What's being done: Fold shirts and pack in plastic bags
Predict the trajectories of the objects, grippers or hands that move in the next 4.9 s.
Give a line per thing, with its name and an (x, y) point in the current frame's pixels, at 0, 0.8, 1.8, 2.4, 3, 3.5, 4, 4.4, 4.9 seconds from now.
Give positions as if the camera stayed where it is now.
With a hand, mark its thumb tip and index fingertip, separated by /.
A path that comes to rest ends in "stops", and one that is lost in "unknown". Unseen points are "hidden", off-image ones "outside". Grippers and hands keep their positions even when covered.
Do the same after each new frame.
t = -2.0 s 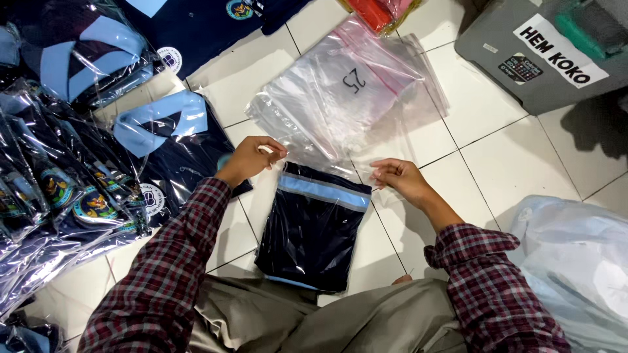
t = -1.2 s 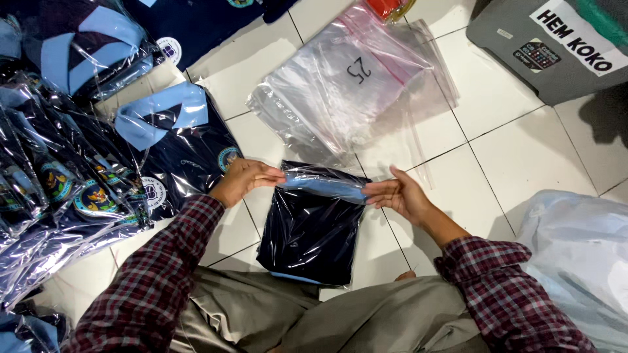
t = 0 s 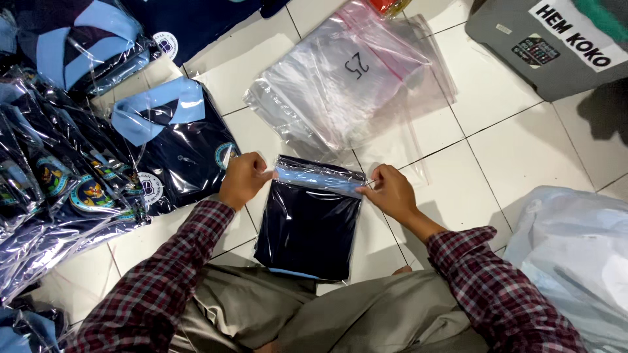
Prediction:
bagged navy polo shirt with light blue collar: (311, 219) (312, 217) (312, 222) (312, 217) (311, 217) (296, 204) stops
left hand: (274, 175)/(264, 169) (319, 195)/(321, 170) (308, 217)/(303, 192) (290, 183)/(269, 165) (278, 191)/(271, 176) (234, 221)/(245, 215) (295, 185)/(286, 159) (296, 184)/(286, 160) (279, 170)/(249, 141)
right hand: (358, 191)/(373, 180) (319, 197)/(327, 167) (308, 218)/(314, 190) (342, 191)/(362, 176) (357, 191)/(374, 178) (378, 246)/(355, 231) (297, 192)/(302, 161) (304, 179)/(305, 155) (320, 164)/(316, 144)

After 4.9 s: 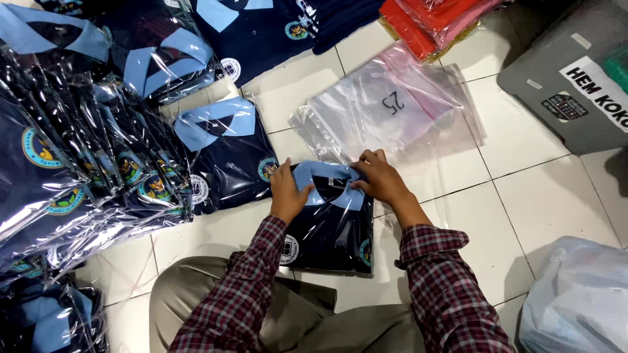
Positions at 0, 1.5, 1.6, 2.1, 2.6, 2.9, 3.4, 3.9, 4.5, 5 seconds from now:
bagged navy polo shirt with light blue collar: (327, 218) (235, 172) (219, 162) (220, 152) (223, 162) stops
empty clear plastic bag: (412, 184) (412, 184) (412, 184) (380, 184) (370, 198) (366, 228) (365, 221) (342, 216) (366, 190) (356, 203)
left hand: (313, 188)/(289, 159) (197, 125)/(194, 131) (185, 115)/(164, 116) (245, 152)/(227, 129) (290, 198)/(281, 186) (339, 237)/(312, 218) (329, 239)/(327, 231) (347, 265)/(336, 265) (270, 203)/(259, 190) (270, 202)/(272, 192)
right hand: (353, 187)/(352, 168) (282, 113)/(291, 110) (262, 108)/(282, 95) (356, 191)/(375, 167) (392, 214)/(393, 211) (388, 236)/(386, 230) (413, 238)/(416, 226) (349, 237)/(351, 229) (441, 219)/(439, 207) (465, 232)/(446, 211)

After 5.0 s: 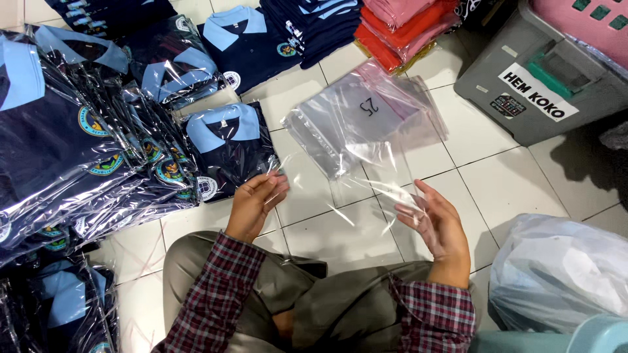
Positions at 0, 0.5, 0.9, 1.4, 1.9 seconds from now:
empty clear plastic bag: (345, 194) (356, 182) (341, 208) (341, 227) (338, 223)
left hand: (274, 179)/(276, 172) (290, 183)/(284, 171) (342, 196)/(329, 190) (335, 209)/(324, 186) (344, 219)/(335, 203)
right hand: (431, 193)/(417, 181) (406, 197)/(437, 180) (322, 222)/(336, 207) (346, 209)/(345, 204) (353, 208)/(349, 203)

